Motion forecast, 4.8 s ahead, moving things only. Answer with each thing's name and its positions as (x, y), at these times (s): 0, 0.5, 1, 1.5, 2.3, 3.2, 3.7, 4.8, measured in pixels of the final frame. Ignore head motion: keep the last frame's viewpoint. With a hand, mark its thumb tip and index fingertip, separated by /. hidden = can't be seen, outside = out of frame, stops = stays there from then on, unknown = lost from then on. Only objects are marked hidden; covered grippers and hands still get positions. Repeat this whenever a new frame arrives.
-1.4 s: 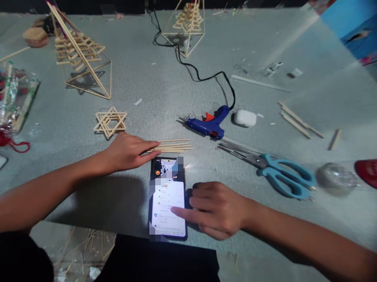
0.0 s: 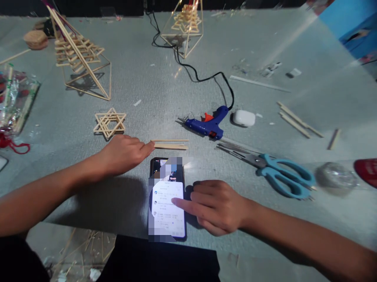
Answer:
bundle of thin wooden sticks: (167, 145) (166, 145) (162, 146) (149, 132) (122, 121) (115, 128) (127, 137) (124, 137)
left hand: (147, 150)/(150, 146) (146, 146)/(151, 144) (142, 144)/(144, 144) (148, 132)/(141, 135) (141, 116)/(146, 126) (141, 138)/(134, 148) (144, 133)/(142, 141) (147, 128)/(132, 151)
right hand: (196, 215)/(175, 201) (195, 217)/(175, 203) (196, 220)/(175, 207) (195, 194)/(177, 178) (198, 192)/(178, 179) (200, 195)/(180, 185) stops

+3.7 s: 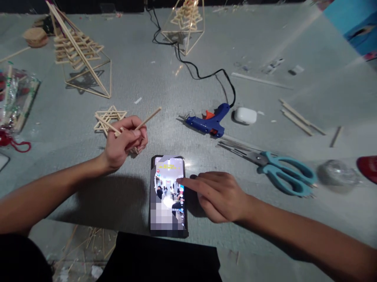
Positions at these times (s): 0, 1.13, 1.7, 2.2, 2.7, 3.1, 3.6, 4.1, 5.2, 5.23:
bundle of thin wooden sticks: (127, 135) (124, 135) (120, 135) (120, 138) (123, 145) (122, 138) (125, 134) (128, 144) (126, 141) (126, 141)
left hand: (143, 131)/(142, 139) (147, 126)/(132, 149) (143, 127)/(127, 148) (125, 115)/(119, 144) (138, 133)/(124, 150) (128, 126)/(121, 145) (127, 117)/(124, 146) (133, 132)/(121, 150) stops
right hand: (200, 192)/(179, 182) (200, 191)/(180, 183) (200, 192)/(179, 184) (199, 192)/(179, 184) (199, 193)/(179, 185) (209, 215)/(190, 210) (206, 212)/(187, 209) stops

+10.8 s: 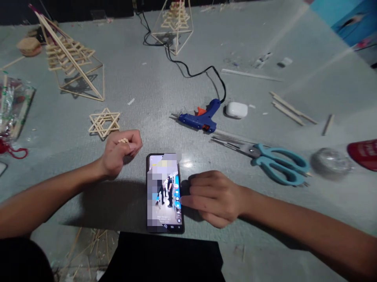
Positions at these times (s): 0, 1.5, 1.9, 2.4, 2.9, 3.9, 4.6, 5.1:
left hand: (139, 144)/(130, 155) (138, 147)/(149, 158) (131, 146)/(134, 168) (134, 142)/(122, 160) (134, 146)/(120, 159) (135, 143)/(120, 157) (131, 142)/(117, 155) (131, 139)/(116, 154)

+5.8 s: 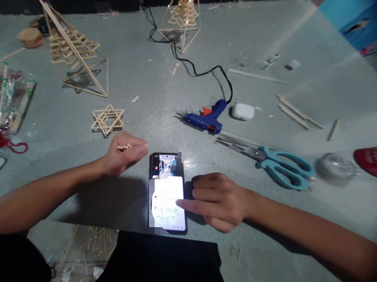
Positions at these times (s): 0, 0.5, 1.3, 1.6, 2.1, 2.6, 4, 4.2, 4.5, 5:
bundle of thin wooden sticks: (124, 147) (129, 146) (128, 147) (130, 147) (128, 146) hidden hidden hidden hidden (137, 153)
left hand: (144, 144)/(124, 158) (137, 129)/(122, 153) (134, 136)/(121, 155) (135, 146)/(122, 155) (133, 141)/(122, 154) (144, 148)/(125, 159) (142, 146)/(144, 158) (141, 145)/(144, 156) (141, 146)/(143, 164) (138, 141)/(138, 164)
right hand: (202, 210)/(178, 205) (195, 190)/(175, 180) (196, 187)/(177, 176) (195, 191)/(175, 180) (191, 212)/(167, 204) (194, 185)/(175, 173) (198, 184)/(178, 172) (198, 186)/(177, 174) (198, 189)/(177, 180) (195, 239)/(176, 231)

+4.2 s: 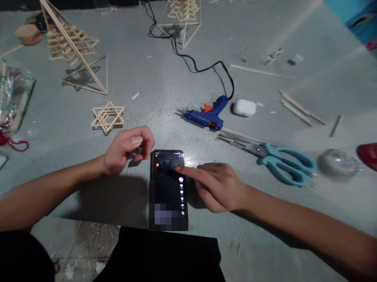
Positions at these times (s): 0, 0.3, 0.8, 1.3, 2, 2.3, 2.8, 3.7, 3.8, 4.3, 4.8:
left hand: (143, 141)/(145, 153) (143, 142)/(144, 161) (139, 138)/(139, 161) (138, 134)/(136, 160) (142, 138)/(131, 156) (142, 138)/(131, 156) (142, 138)/(130, 157) (143, 142)/(128, 157) (142, 141)/(127, 157) (142, 143)/(126, 157) (142, 139)/(134, 157)
right hand: (200, 182)/(179, 170) (200, 186)/(179, 177) (197, 234)/(178, 226) (197, 241)/(176, 227) (199, 240)/(173, 226) (198, 222)/(173, 206) (199, 246)/(173, 226) (205, 220)/(178, 215) (209, 206)/(183, 208) (200, 203)/(179, 205) (198, 202)/(174, 197)

